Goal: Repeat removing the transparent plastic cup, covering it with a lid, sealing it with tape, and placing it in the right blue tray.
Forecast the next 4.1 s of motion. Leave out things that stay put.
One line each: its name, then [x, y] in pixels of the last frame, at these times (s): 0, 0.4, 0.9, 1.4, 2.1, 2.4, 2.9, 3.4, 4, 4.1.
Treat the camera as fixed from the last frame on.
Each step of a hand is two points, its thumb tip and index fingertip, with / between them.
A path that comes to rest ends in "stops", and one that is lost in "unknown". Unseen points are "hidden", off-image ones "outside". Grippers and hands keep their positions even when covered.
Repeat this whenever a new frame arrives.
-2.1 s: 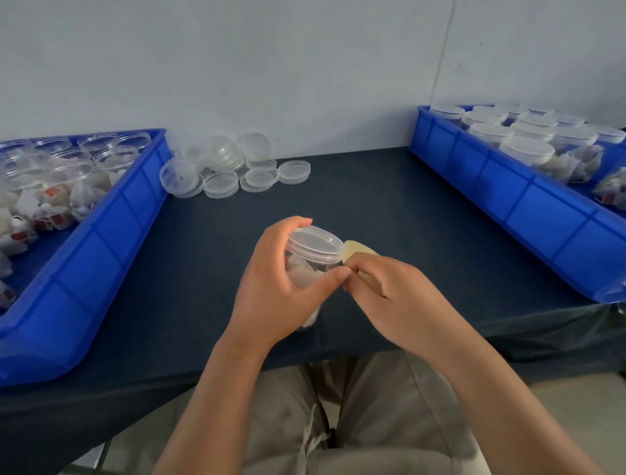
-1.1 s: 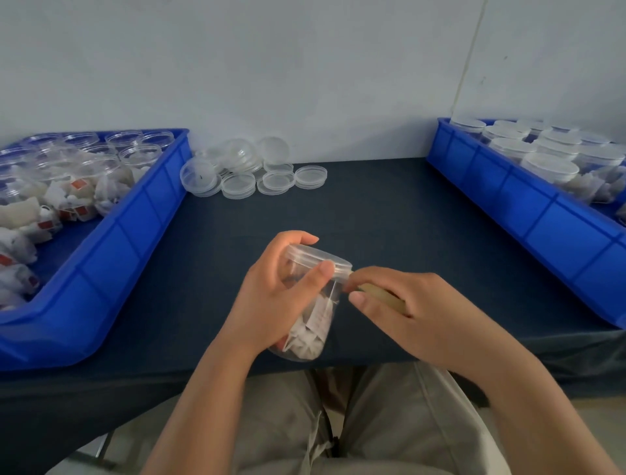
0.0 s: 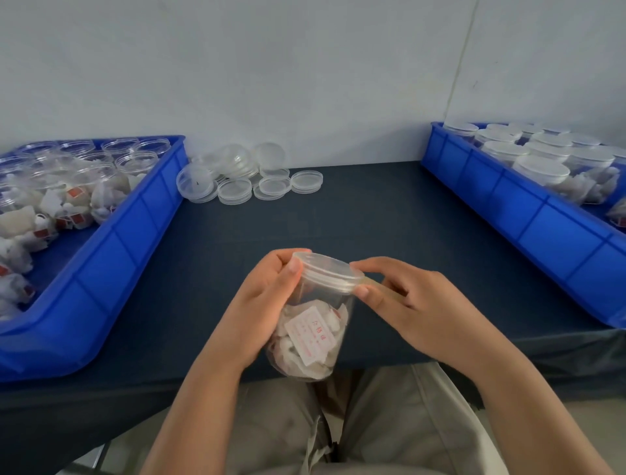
clear plastic jar of tea bags: [313, 317] [304, 310] [292, 321] [307, 335] [315, 302] [310, 304] [288, 313] [310, 340] [314, 306] [314, 304]
roll of yellowish tape: [378, 289] [364, 297] [356, 296] [371, 284] [376, 285] [369, 290] [359, 279] [365, 285] [375, 285] [371, 285]
left hand: [300, 256]/[313, 252] [339, 282]/[304, 249] [305, 258]/[309, 264] [304, 257]/[331, 283] [286, 244]/[308, 229] [345, 285]/[308, 240] [284, 252]/[293, 252] [297, 261]/[335, 284] [280, 247]/[310, 249] [284, 248]/[303, 241]
right hand: [360, 283]/[348, 265] [341, 294]/[339, 275] [361, 296]/[348, 268] [367, 289]/[358, 264] [346, 283]/[338, 257] [338, 288]/[332, 259] [354, 288]/[338, 262] [364, 288]/[340, 267] [352, 276]/[336, 261] [349, 276]/[334, 260]

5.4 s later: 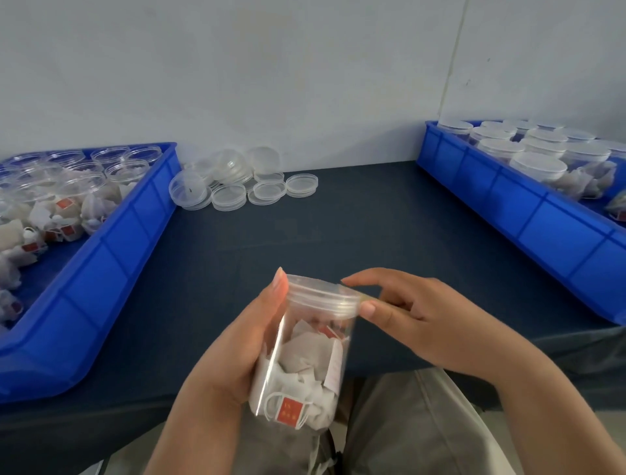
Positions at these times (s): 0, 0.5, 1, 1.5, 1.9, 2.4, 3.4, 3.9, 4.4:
clear plastic jar of tea bags: [305, 353] [307, 319] [300, 317] [300, 353] [303, 352] [287, 326] [310, 303] [336, 328] [300, 334]
roll of yellowish tape: [372, 300] [372, 295] [359, 307] [372, 302] [368, 306] [358, 308] [361, 284] [403, 278] [409, 282]
left hand: [279, 271]/[314, 288] [276, 255]/[308, 267] [346, 309]/[290, 258] [296, 282]/[315, 289] [288, 279]/[321, 289] [322, 312]/[281, 246] [350, 310]/[297, 259] [376, 347]/[334, 300] [334, 309]/[286, 277]
right hand: [363, 303]/[341, 283] [345, 285]/[325, 268] [330, 307]/[320, 281] [349, 315]/[335, 278] [352, 304]/[339, 300] [337, 306]/[326, 299] [352, 298]/[341, 313] [371, 289]/[367, 291] [365, 296]/[358, 261]

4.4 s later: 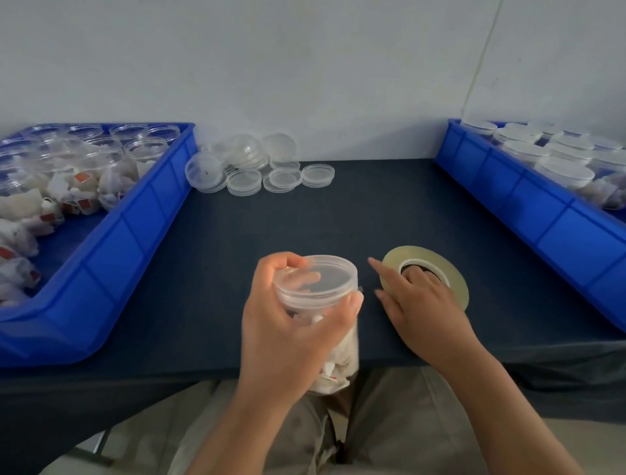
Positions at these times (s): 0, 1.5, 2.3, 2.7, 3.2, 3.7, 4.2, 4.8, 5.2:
clear plastic jar of tea bags: [323, 321] [339, 326] [579, 132] [621, 193] [600, 193] [579, 185] hidden hidden hidden
roll of yellowish tape: [424, 279] [407, 289] stops
left hand: [359, 298]/[311, 263] [338, 270]/[322, 255] [343, 280]/[318, 234] [329, 304]/[329, 259] [340, 314]/[343, 276] [332, 312]/[334, 275] [326, 294]/[326, 268] [17, 211]/[16, 208] [17, 255]/outside
right hand: [380, 290]/[374, 255] [361, 274]/[341, 243] [571, 105]/outside [578, 185]/outside [562, 169]/[598, 174] [579, 132]/outside [330, 283]/[343, 314] [318, 291]/[333, 325] [319, 291]/[331, 326]

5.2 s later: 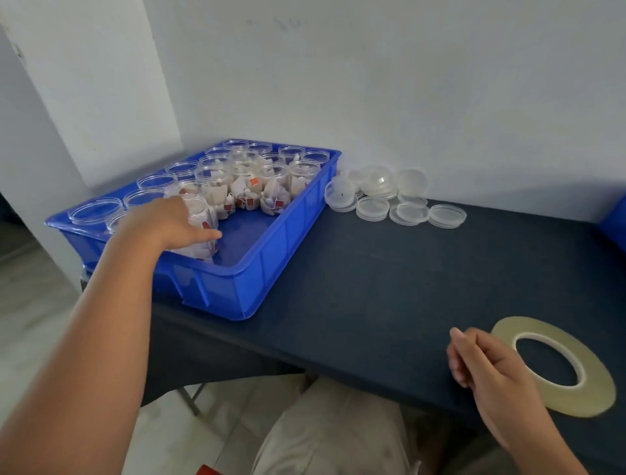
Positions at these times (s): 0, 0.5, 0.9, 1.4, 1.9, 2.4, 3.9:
clear plastic jar of tea bags: [198, 220] [219, 223] [243, 229] [328, 201] [449, 310] [448, 307] [446, 317]
clear round plastic lid: [373, 207] [373, 207] [373, 207] [373, 207] [373, 207] [372, 204] [440, 284]
clear round plastic lid: [373, 214] [373, 214] [373, 214] [373, 214] [373, 214] [373, 212] [359, 259]
left hand: [221, 231]/[184, 219] [225, 235]/[218, 227] [245, 215]/[239, 218] [327, 176]/[321, 176] [432, 260]/[434, 253] [369, 229]/[367, 232] [439, 269]/[452, 245]
right hand: [455, 332]/[457, 372] [454, 336]/[457, 374] [455, 336]/[457, 373] [451, 339]/[442, 357] [415, 331]/[458, 302] [412, 343]/[456, 292] [411, 337]/[448, 300]

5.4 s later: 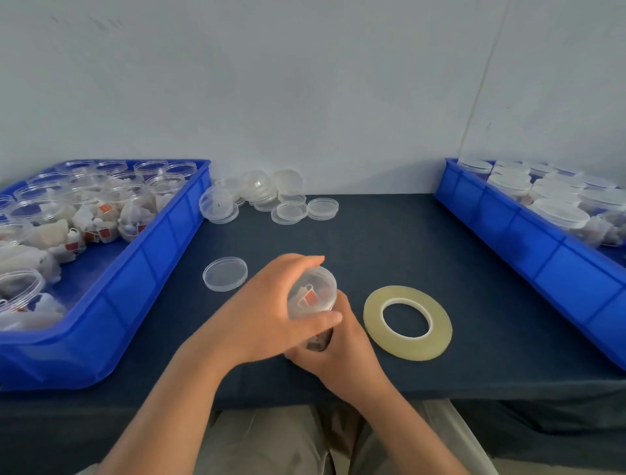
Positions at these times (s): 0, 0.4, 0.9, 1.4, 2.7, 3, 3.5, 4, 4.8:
roll of yellowish tape: [407, 321] [407, 321] [407, 321] [407, 321] [396, 299] [381, 301] [377, 298] [377, 303] [385, 301]
clear round plastic lid: [311, 289] [311, 291] [312, 293] [321, 297] [310, 281] stops
left hand: [334, 318]/[325, 257] [348, 278]/[329, 278] [337, 308]/[339, 268] [341, 299]/[338, 287] [379, 299]/[363, 271] [343, 283]/[347, 279] [362, 300]/[359, 297] [355, 304]/[351, 307] [335, 314]/[273, 269]
right hand: [280, 342]/[308, 292] [294, 330]/[301, 313] [276, 349]/[306, 295] [286, 347]/[300, 310] [391, 331]/[403, 325] [373, 327]/[391, 328] [378, 310]/[364, 299] [373, 314]/[360, 314] [370, 318]/[362, 322]

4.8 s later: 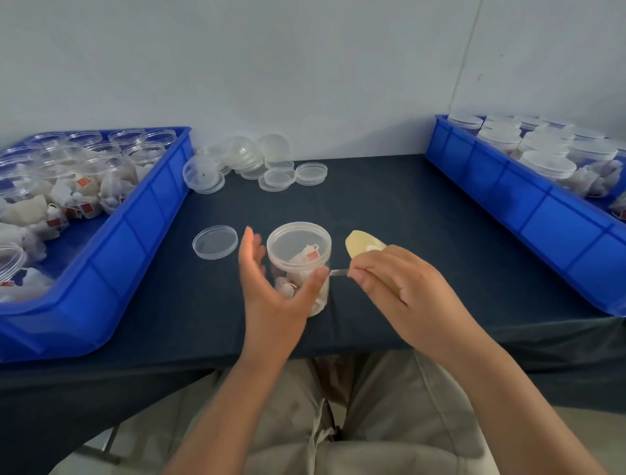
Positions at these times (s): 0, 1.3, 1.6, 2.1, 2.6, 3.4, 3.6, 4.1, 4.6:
roll of yellowish tape: [374, 257] [374, 271] [378, 282] [365, 279] [376, 281] [358, 279] [362, 272] [365, 277] [361, 285]
clear plastic jar of tea bags: [300, 271] [323, 279] [313, 297] [301, 317] [312, 314] [305, 289] [299, 296] [309, 312] [311, 300]
clear round plastic lid: [299, 244] [325, 246] [315, 255] [308, 265] [325, 262] [309, 249] [306, 255] [318, 265] [315, 260]
left hand: [325, 271]/[261, 231] [343, 263]/[311, 231] [325, 264]/[310, 233] [296, 258]/[305, 241] [299, 249]/[315, 248] [327, 259]/[295, 221] [312, 254]/[298, 227] [296, 251]/[321, 267] [323, 261]/[309, 240]
right hand: [359, 271]/[351, 276] [359, 268]/[347, 268] [358, 282]/[343, 268] [367, 279]/[349, 263] [361, 276]/[345, 259] [349, 286]/[343, 262] [360, 280]/[351, 264] [353, 278]/[338, 258] [344, 282]/[338, 255]

